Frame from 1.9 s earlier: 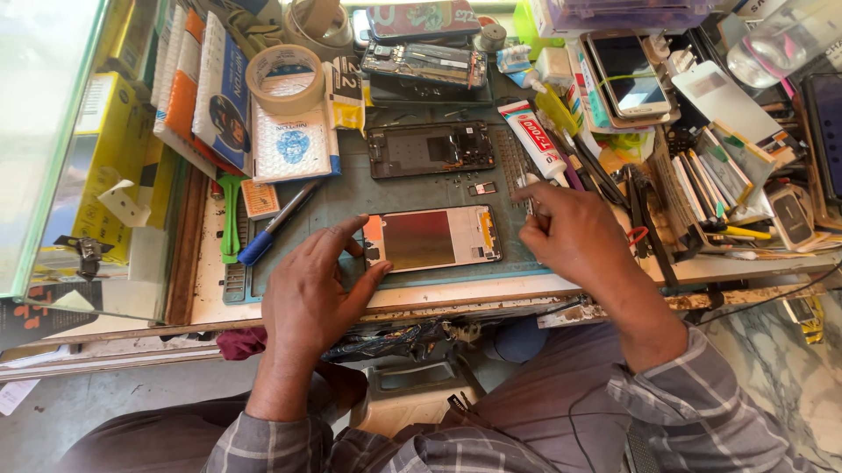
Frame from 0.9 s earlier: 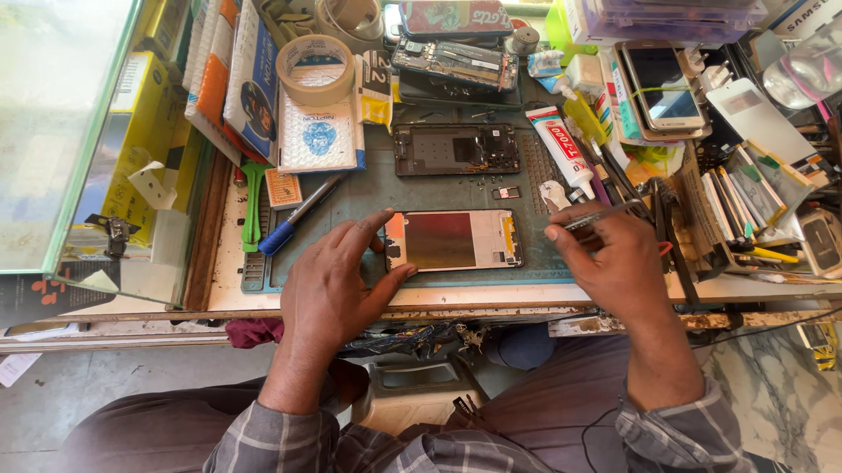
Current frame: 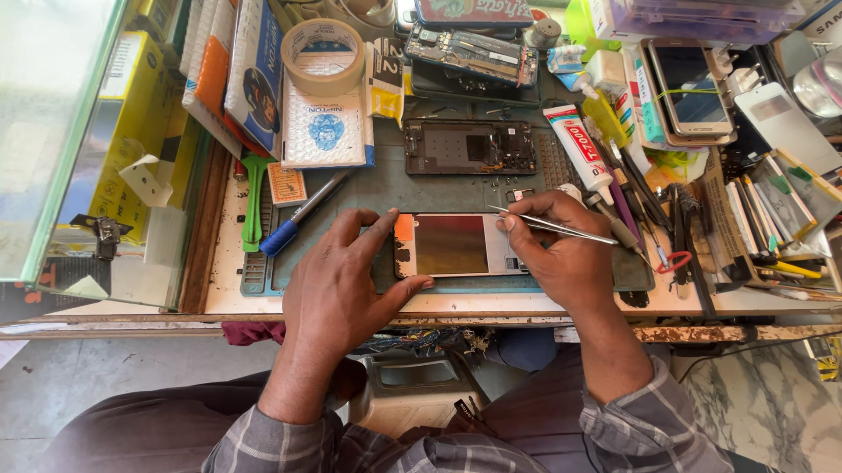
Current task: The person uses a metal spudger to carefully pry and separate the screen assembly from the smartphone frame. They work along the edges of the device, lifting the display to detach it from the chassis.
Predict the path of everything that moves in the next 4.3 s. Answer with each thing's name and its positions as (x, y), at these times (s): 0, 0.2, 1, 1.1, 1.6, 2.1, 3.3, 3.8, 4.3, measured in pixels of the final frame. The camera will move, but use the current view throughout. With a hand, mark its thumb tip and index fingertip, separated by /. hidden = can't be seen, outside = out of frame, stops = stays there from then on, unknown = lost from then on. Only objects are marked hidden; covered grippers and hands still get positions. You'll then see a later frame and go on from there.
metal tweezers: (555, 226) (554, 224) (553, 221) (551, 220) (543, 221) (514, 219) (456, 209) stops
right hand: (511, 219)/(514, 210) (507, 218)/(513, 209) (504, 216)/(509, 209) (502, 217)/(508, 209) (496, 221)/(503, 210) (467, 223)/(469, 207) (414, 214)/(419, 201) stops

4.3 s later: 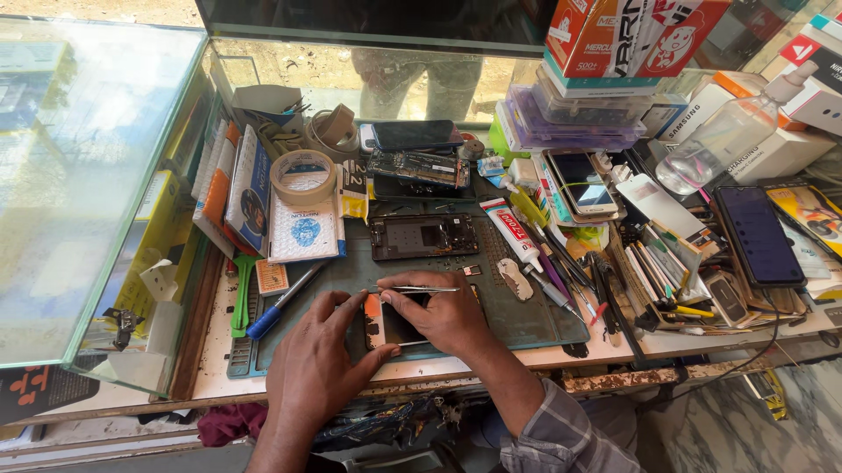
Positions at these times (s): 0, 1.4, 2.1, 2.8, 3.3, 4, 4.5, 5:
metal tweezers: (417, 289) (421, 284) (419, 288) (454, 285) (523, 283) (529, 288) (527, 285) (526, 270)
right hand: (386, 295)/(384, 283) (387, 293)/(386, 279) (383, 295)/(381, 283) (418, 292)/(418, 282) (487, 286)/(491, 279) (490, 288)/(494, 277) (488, 287)/(491, 279) (487, 280)/(488, 272)

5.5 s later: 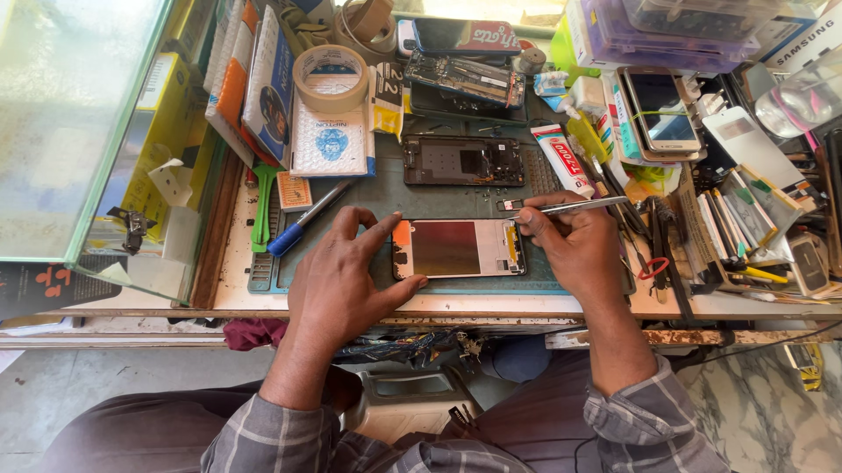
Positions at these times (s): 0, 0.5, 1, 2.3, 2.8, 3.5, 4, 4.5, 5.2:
metal tweezers: (570, 206) (568, 212) (560, 214) (539, 215) (523, 209) (524, 205) (518, 208) stops
right hand: (522, 212)/(527, 207) (524, 215)/(528, 208) (522, 217)/(524, 208) (502, 218)/(501, 201) (485, 211)/(486, 207) (478, 209)/(480, 206) stops

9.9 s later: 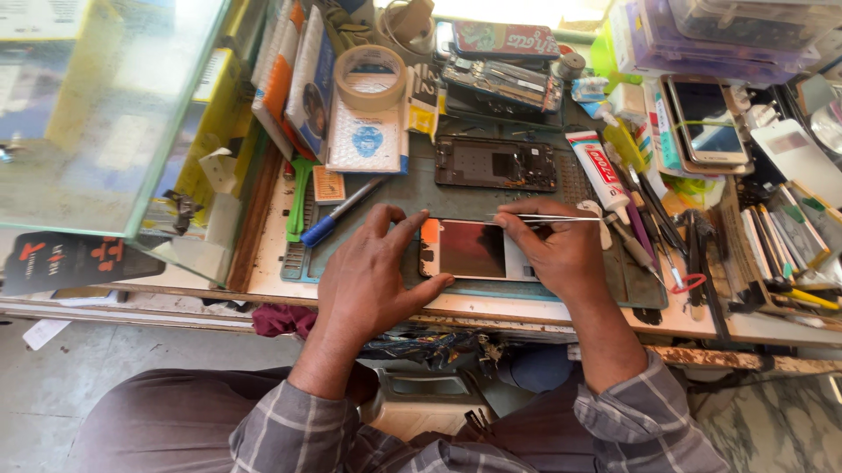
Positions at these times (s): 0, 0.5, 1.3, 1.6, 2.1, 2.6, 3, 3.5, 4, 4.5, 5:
metal tweezers: (546, 218) (543, 217) (495, 199) (479, 200) (492, 196) (485, 239) (480, 244) (481, 250) (477, 243) stops
left hand: (447, 280)/(421, 213) (443, 277)/(419, 208) (447, 274)/(421, 204) (440, 274)/(410, 206) (436, 280)/(409, 208) (393, 257)/(411, 219) (398, 255)/(409, 219) (404, 261)/(409, 217) (405, 262)/(409, 217) (394, 255)/(409, 216) (399, 261)/(409, 217)
right hand: (503, 219)/(508, 213) (495, 216)/(501, 206) (449, 207)/(454, 193) (434, 205)/(440, 192) (447, 205)/(448, 190) (441, 256)/(438, 242) (437, 260)/(436, 247) (436, 268)/(435, 256) (436, 262)/(432, 251) (440, 264)/(438, 253) (438, 258)/(441, 248)

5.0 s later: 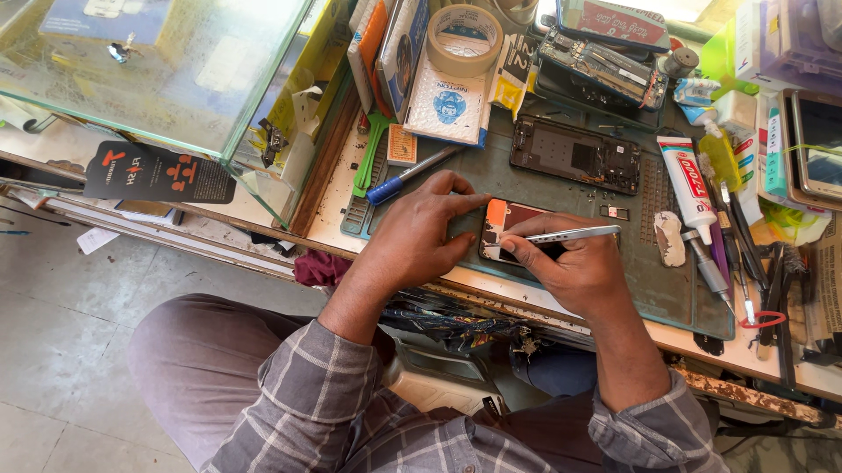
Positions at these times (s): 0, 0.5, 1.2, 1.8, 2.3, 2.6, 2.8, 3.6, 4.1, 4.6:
metal tweezers: (554, 236) (554, 238) (555, 237) (556, 236) (556, 236) (554, 240) (556, 240) (656, 254) (690, 259) (735, 214)
left hand: (468, 239)/(487, 197) (473, 243)/(486, 197) (474, 243)/(487, 198) (476, 244)/(487, 197) (475, 242)/(489, 196) (476, 243)/(488, 197) (478, 243)/(488, 198) (489, 248)/(493, 196) stops
right hand: (508, 244)/(512, 235) (505, 244)/(508, 236) (505, 246)/(508, 238) (506, 244)/(509, 237) (507, 243)/(510, 236) (504, 248)/(506, 243) (506, 251)/(507, 247) (601, 268)/(606, 265) (637, 268)/(645, 269) (685, 229)/(683, 247)

